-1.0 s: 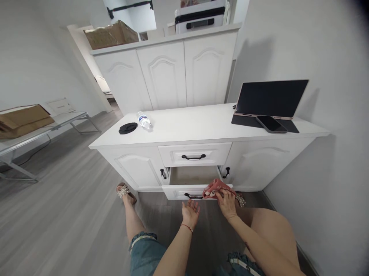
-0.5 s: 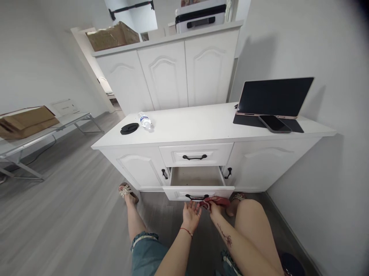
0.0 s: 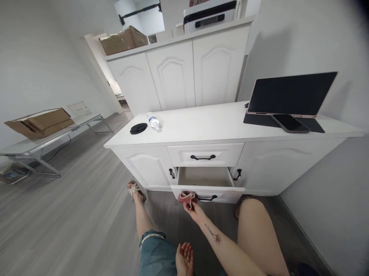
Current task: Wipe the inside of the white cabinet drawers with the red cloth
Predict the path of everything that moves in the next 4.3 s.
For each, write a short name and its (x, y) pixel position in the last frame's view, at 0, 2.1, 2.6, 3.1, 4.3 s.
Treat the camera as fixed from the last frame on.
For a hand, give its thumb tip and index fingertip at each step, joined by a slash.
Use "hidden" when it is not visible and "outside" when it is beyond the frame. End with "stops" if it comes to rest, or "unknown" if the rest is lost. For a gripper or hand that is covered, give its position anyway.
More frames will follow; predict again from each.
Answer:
red patterned cloth: (187, 199) hidden hidden (217, 229) (202, 251)
white drawer with black handle: (206, 194) hidden (203, 174) stops

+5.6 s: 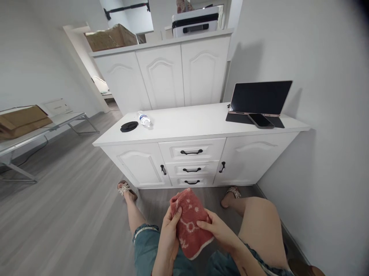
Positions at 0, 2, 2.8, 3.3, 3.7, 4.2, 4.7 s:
red patterned cloth: (191, 223) hidden hidden (211, 161) (182, 160) (177, 170) (176, 156)
white drawer with black handle: (192, 151) (191, 150) (194, 171) (195, 183) stops
left hand: (181, 205)/(181, 199) (187, 152)/(186, 152) (192, 174)/(188, 176) (191, 184)/(190, 185) (157, 175)/(160, 172) (123, 173)/(128, 175) (126, 166)/(129, 169)

